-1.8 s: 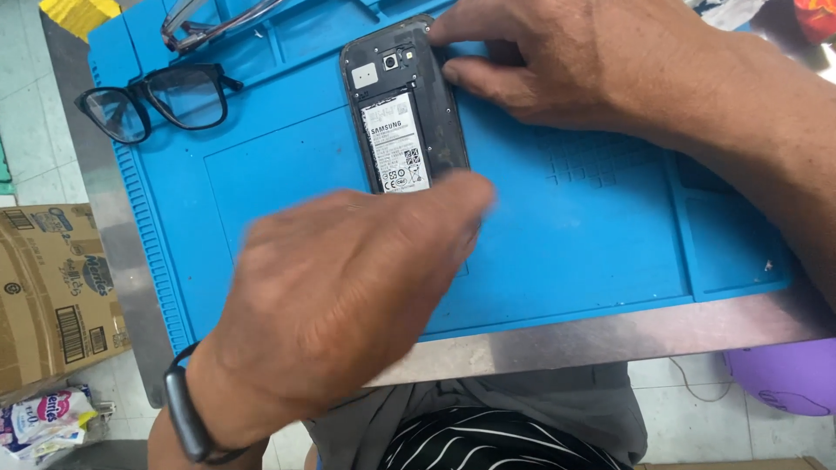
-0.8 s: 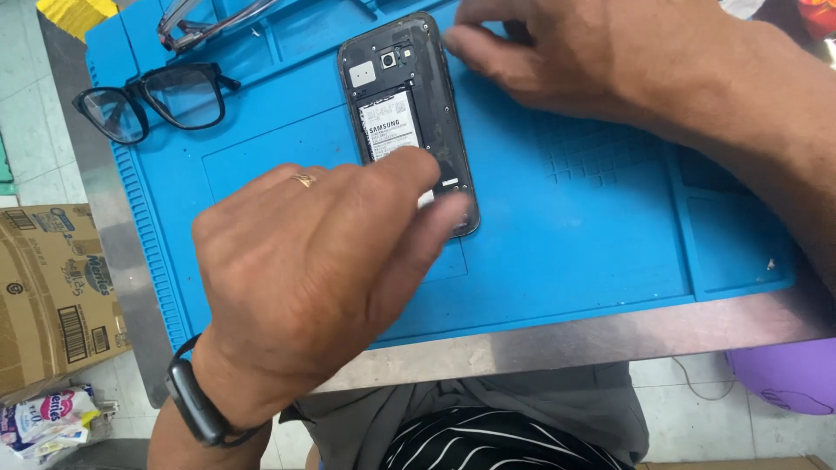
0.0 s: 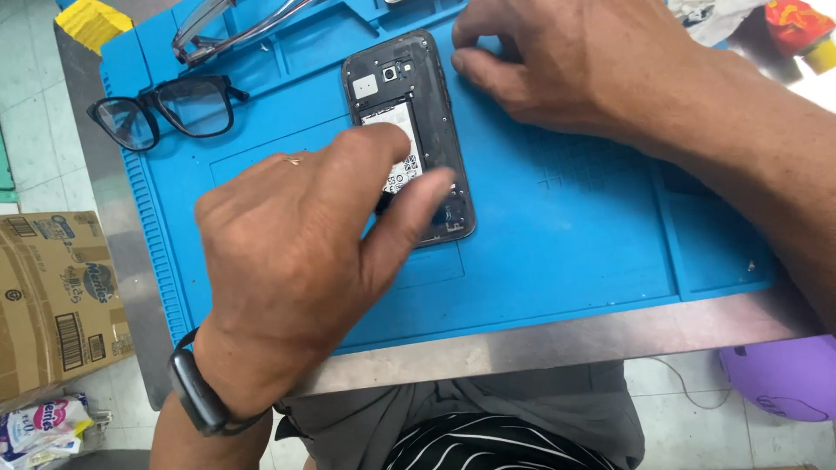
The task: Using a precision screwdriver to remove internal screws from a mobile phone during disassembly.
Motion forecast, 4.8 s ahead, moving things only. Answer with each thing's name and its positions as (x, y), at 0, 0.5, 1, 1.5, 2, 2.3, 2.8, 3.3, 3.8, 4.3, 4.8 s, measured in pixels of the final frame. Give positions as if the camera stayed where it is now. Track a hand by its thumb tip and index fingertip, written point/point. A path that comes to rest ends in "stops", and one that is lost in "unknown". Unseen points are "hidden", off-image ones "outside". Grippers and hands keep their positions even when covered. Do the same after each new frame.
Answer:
left hand: (454, 189)/(404, 150) (452, 238)/(475, 206) (469, 217)/(444, 187) (419, 225)/(460, 207) (458, 232)/(460, 184) (417, 223)/(463, 204) (462, 218)/(465, 179) (456, 229)/(462, 163) (450, 231)/(473, 195) (476, 216)/(452, 151) (443, 229)/(457, 191)

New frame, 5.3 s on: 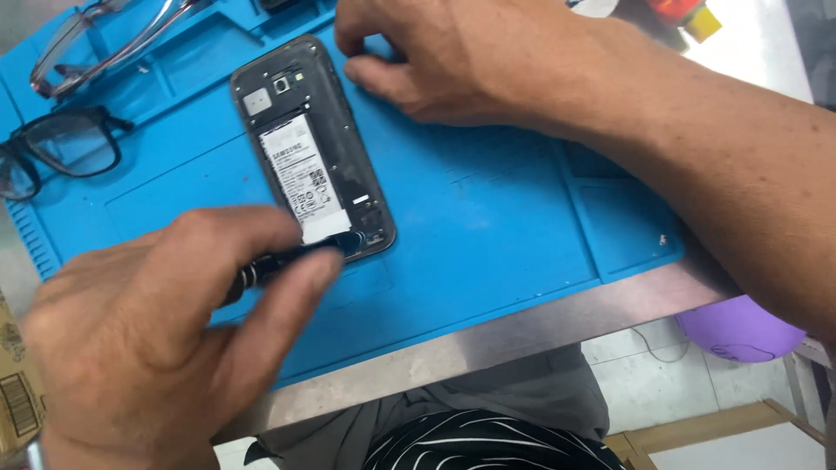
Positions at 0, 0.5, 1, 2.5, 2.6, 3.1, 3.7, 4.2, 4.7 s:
black precision screwdriver: (268, 266) (279, 273) hidden hidden hidden hidden (278, 237) (251, 211) (271, 206)
left hand: (327, 263)/(286, 234) (357, 244)/(314, 225) (318, 214)/(328, 189) (343, 229)/(320, 199) (343, 228)/(313, 218) (326, 250)/(349, 219) (321, 217)/(305, 174) (288, 204)/(254, 135) (299, 198)/(278, 125)

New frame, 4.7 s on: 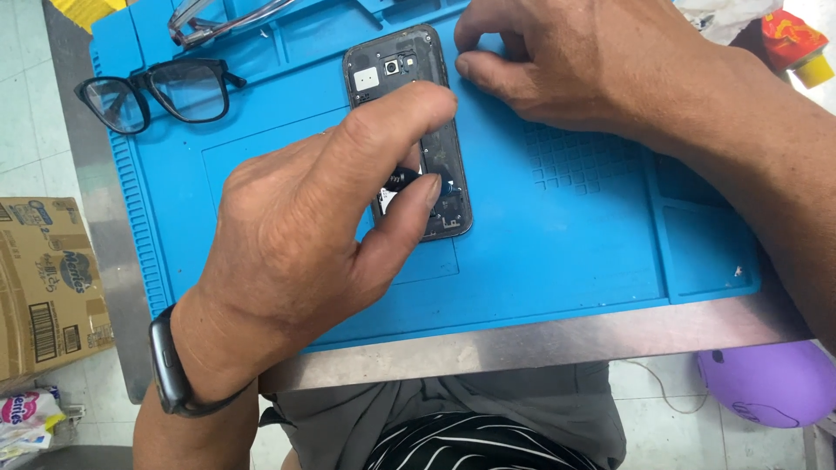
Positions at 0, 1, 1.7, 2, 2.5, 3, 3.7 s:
black precision screwdriver: (402, 179) hidden hidden hidden (432, 171) hidden hidden
left hand: (421, 176)/(438, 107) (466, 201)/(488, 155) (468, 174)/(455, 161) (421, 194)/(483, 175) (457, 166)/(466, 134) (450, 196)/(509, 142) (456, 197)/(462, 150)

